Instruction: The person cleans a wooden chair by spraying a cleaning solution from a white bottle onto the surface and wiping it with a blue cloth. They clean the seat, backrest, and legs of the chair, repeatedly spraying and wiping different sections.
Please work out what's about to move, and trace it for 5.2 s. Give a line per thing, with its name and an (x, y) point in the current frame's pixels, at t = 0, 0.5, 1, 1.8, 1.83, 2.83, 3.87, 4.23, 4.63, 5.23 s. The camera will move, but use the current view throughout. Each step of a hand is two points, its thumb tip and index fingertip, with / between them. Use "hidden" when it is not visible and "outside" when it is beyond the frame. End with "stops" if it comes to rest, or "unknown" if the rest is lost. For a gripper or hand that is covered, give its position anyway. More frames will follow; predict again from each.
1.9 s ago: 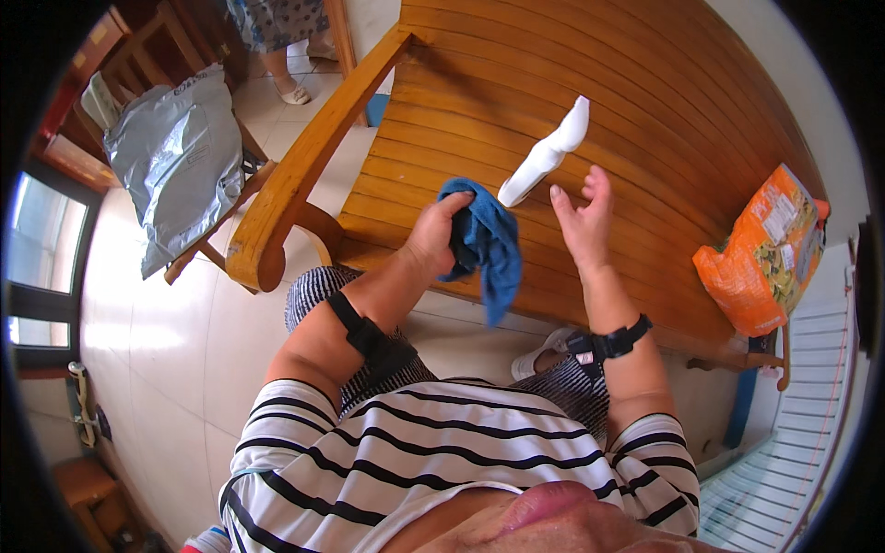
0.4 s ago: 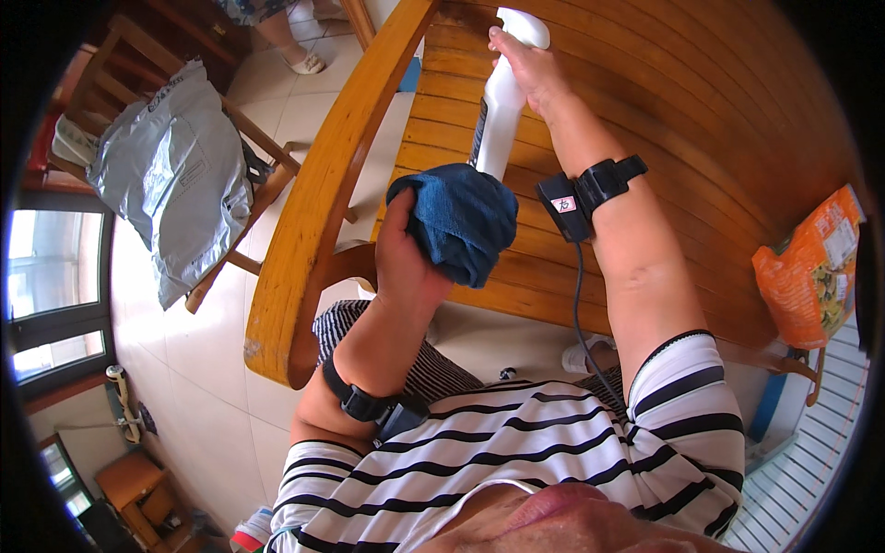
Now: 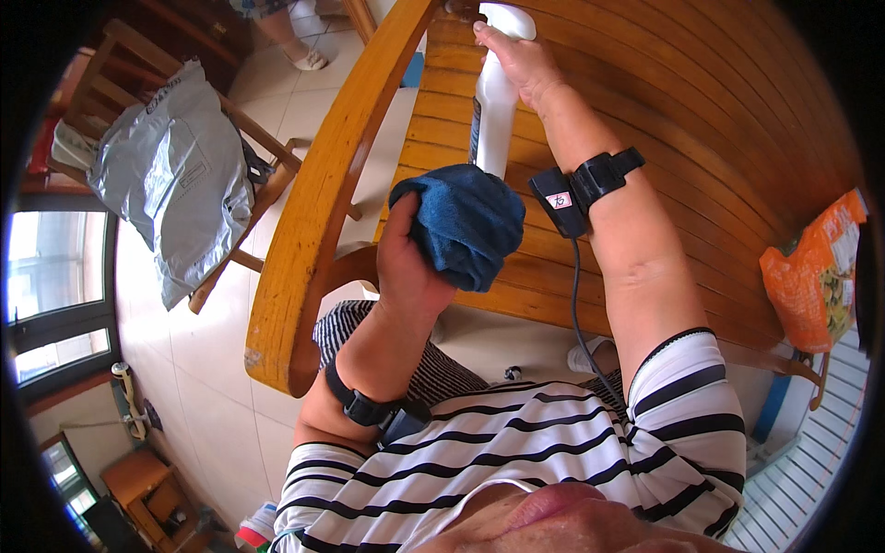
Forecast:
blue cloth: (465, 224) (469, 226) (470, 228) (476, 222) (477, 223) (489, 32) (435, 70) (427, 83) (435, 78) (434, 63)
white spray bottle: (496, 94) (503, 101) (512, 117) (531, 143) (532, 144) (698, 252) stops
left hand: (409, 191)/(458, 176) (413, 192)/(456, 175) (416, 193)/(462, 176) (422, 186)/(468, 171) (422, 185)/(468, 171) (483, 52)/(476, 19) (451, 79)/(426, 62) (451, 92)/(423, 76) (457, 89)/(427, 71) (451, 71)/(425, 56)
right hand: (476, 29)/(477, 44) (474, 40)/(480, 52) (474, 61)/(485, 73) (480, 81)/(491, 74) (482, 83)/(492, 74) (712, 273)/(729, 236) (713, 276)/(731, 237) (715, 271)/(733, 235) (713, 272)/(732, 236) (708, 271)/(726, 241)

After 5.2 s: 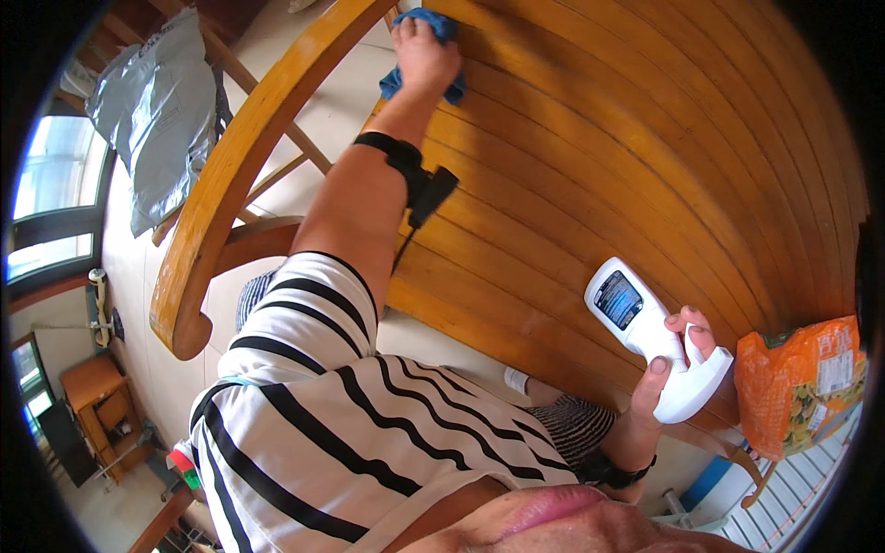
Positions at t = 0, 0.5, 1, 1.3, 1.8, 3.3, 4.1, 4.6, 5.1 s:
blue cloth: (437, 36) (432, 33) (440, 34) (516, 57) (529, 19) outside (565, 17) (500, 64) (417, 101)
left hand: (453, 48)/(430, 27) (453, 43)/(428, 21) (460, 47)/(443, 21) (546, 92)/(542, 49) (521, 38)/outside (545, 23)/outside (564, 45)/(581, 12) (508, 90)/(486, 54) (425, 105)/(405, 73)
right hand: (655, 359)/(693, 331) (657, 358)/(697, 330) (659, 357)/(699, 331) (657, 361)/(700, 334) (657, 364)/(696, 333) (652, 348)/(691, 324) (646, 349)/(681, 324) (647, 349)/(685, 325) (634, 345)/(680, 319)

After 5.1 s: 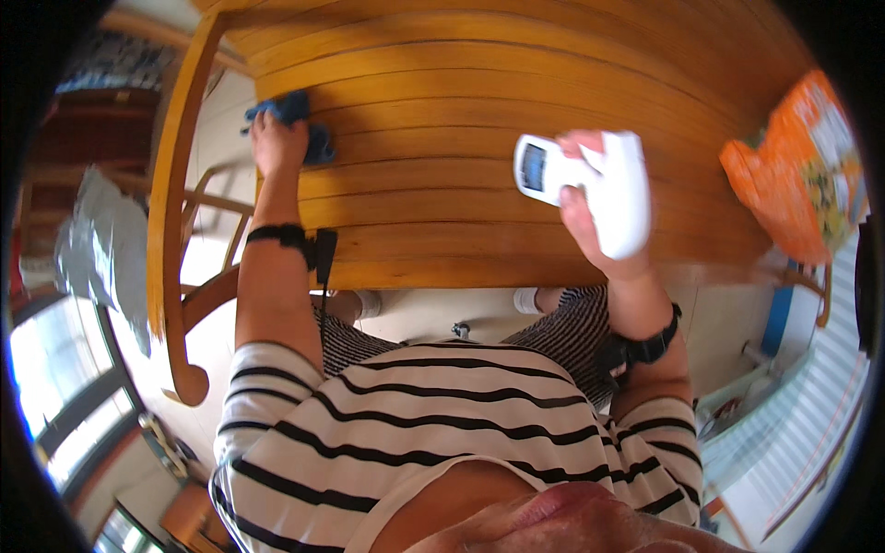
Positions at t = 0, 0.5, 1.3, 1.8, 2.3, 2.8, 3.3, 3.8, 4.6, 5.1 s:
blue cloth: (296, 119) (398, 169) (406, 155) (404, 153) (408, 149) (412, 148) (396, 150) (398, 150) (404, 151) (409, 160)
white spray bottle: (575, 174) (589, 179) (614, 203) (623, 203) (608, 168) (549, 146) (456, 98) (479, 89) (586, 118) (635, 142)
left hand: (303, 118)/(274, 105) (397, 179)/(381, 144) (407, 169)/(389, 140) (411, 171)/(397, 145) (417, 171)/(402, 144) (417, 167)/(405, 145) (426, 175)/(408, 154) (430, 179)/(408, 152) (420, 178)/(403, 152) (414, 179)/(395, 155)
right hand: (560, 195)/(587, 139) (537, 190)/(585, 130) (603, 196)/(653, 147) (637, 175)/(669, 131) (612, 140)/(633, 94) (525, 117)/(513, 65) (382, 73)/(382, 57) (399, 60)/(413, 46) (525, 62)/(538, 55) (594, 77)/(602, 72)

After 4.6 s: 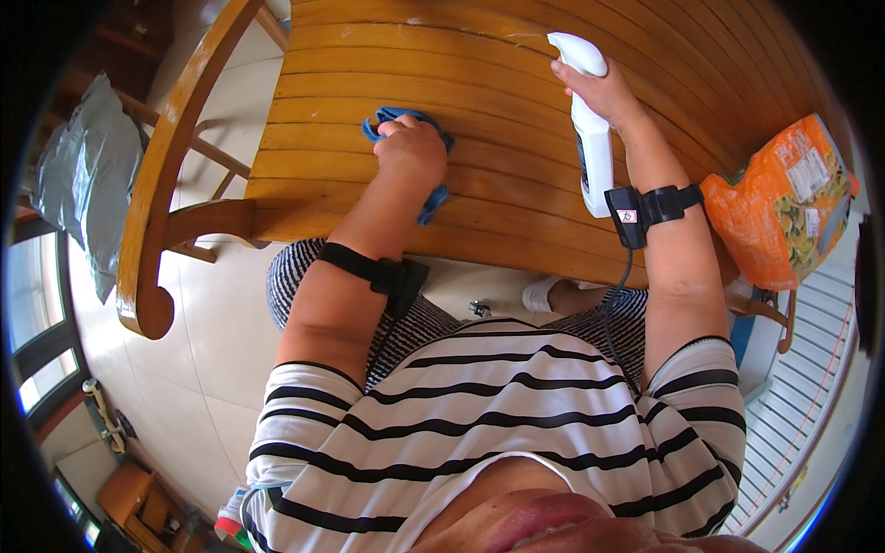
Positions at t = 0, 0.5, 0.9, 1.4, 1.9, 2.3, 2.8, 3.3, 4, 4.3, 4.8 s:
blue cloth: (412, 130) (415, 139) (415, 145) (410, 152) (590, 89) (509, 60) (500, 62) (316, 45) (302, 43) (419, 45) (376, 50)
white spray bottle: (590, 124) (627, 154) (645, 172) (673, 195) (689, 247) (690, 250) (681, 252) stops
left hand: (423, 157)/(410, 130) (417, 157)/(402, 132) (409, 158)/(398, 132) (409, 135)/(402, 111) (618, 121)/(638, 108) (507, 77)/(530, 62) (529, 83)/(534, 69) (340, 49)/(330, 29) (332, 41)/(314, 27) (452, 61)/(452, 30) (419, 55)/(409, 27)
right hand: (549, 67)/(558, 65) (602, 92)/(607, 91) (628, 107)/(638, 103) (679, 140)/(681, 132) (719, 211)/(717, 196) (722, 216)/(714, 204) (713, 206)/(703, 193) (706, 204)/(695, 189) (700, 204)/(690, 189) stops

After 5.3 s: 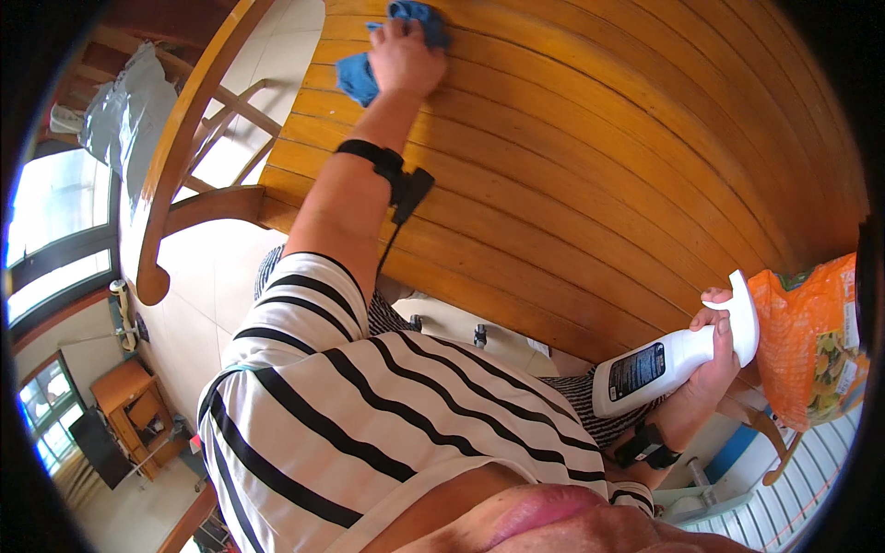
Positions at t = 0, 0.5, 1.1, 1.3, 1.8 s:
blue cloth: (393, 44) (440, 42) (577, 81) (508, 57) (611, 108)
white spray bottle: (672, 357) (676, 355) (682, 358) (688, 356) (690, 357)
left hand: (436, 49)/(421, 21) (467, 65)/(465, 32) (581, 120)/(596, 85) (523, 89)/(529, 55) (616, 136)/(634, 113)
right hand: (724, 317)/(723, 291) (729, 325)/(729, 301) (726, 330)/(732, 302) (726, 333)/(736, 302) (726, 340)/(737, 308)

